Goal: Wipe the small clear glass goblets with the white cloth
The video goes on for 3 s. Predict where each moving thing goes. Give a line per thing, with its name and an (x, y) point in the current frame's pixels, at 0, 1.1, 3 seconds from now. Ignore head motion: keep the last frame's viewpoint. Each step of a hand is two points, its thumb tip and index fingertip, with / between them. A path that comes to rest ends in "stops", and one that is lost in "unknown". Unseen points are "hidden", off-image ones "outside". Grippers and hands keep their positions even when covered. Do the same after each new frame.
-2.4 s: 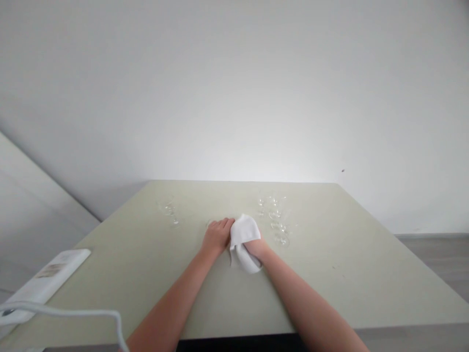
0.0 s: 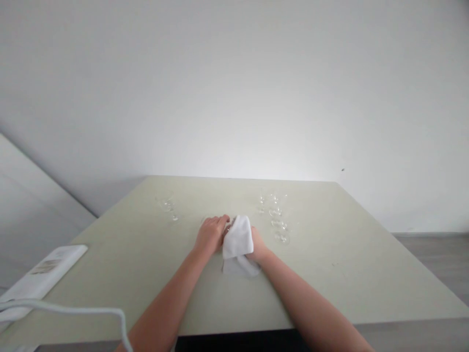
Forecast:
small clear glass goblet: (228, 229) (230, 237) (225, 218)

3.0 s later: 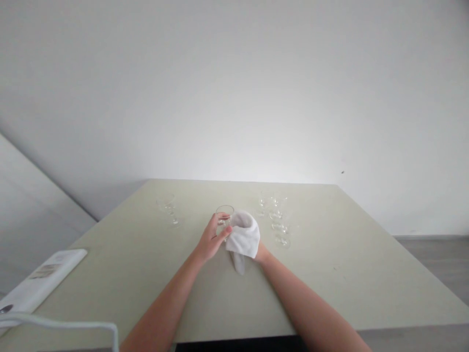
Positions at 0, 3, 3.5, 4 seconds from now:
white cloth: (243, 238) hidden (240, 247) (236, 247)
left hand: (230, 226)/(227, 217) (232, 236)/(231, 219) (235, 233)/(231, 214) (222, 220)/(217, 205)

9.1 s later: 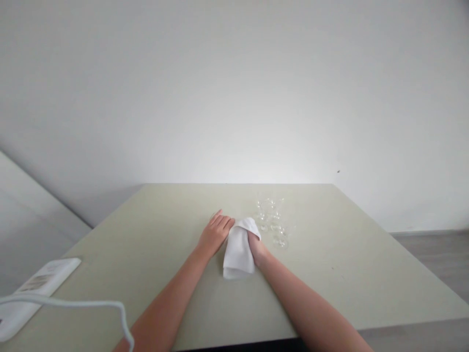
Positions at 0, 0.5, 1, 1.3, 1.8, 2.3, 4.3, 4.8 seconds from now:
left hand: (229, 227)/(235, 225) (226, 235)/(228, 232) (225, 234)/(222, 233) (229, 228)/(229, 228) (227, 228)/(231, 224) (228, 229)/(229, 225) (229, 229)/(231, 227) (228, 228)/(231, 223)

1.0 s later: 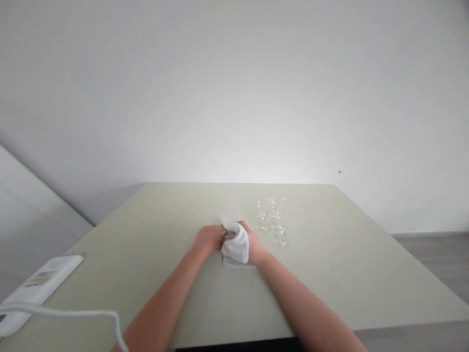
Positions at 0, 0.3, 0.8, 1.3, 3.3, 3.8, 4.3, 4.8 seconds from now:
left hand: (224, 233)/(222, 233) (229, 228)/(229, 227) (227, 228)/(231, 224) (227, 228)/(229, 224) (228, 229)/(231, 227) (227, 228)/(231, 223) (226, 233)/(227, 232) (224, 232)/(224, 227)
right hand: (228, 250)/(228, 235) (238, 234)/(231, 233) (239, 231)/(233, 229) unknown

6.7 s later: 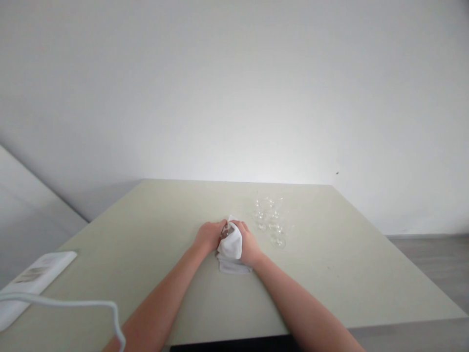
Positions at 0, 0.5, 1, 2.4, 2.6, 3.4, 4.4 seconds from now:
white cloth: (231, 246) (234, 245) (234, 246) (236, 251) (237, 251) (238, 254) hidden
small clear glass goblet: (226, 232) (224, 232) (224, 229) (225, 236) (227, 237) (224, 235) (220, 215)
left hand: (223, 231)/(224, 227) (226, 229)/(228, 228) (227, 226)/(230, 223) (227, 230)/(228, 232) (227, 230)/(227, 232) (230, 230)/(235, 228) (228, 223)/(217, 212)
right hand: (228, 248)/(228, 225) (234, 233)/(233, 232) (235, 230)/(231, 227) (233, 245)/(234, 243) (231, 246)/(235, 245) (232, 245)/(239, 248) unknown

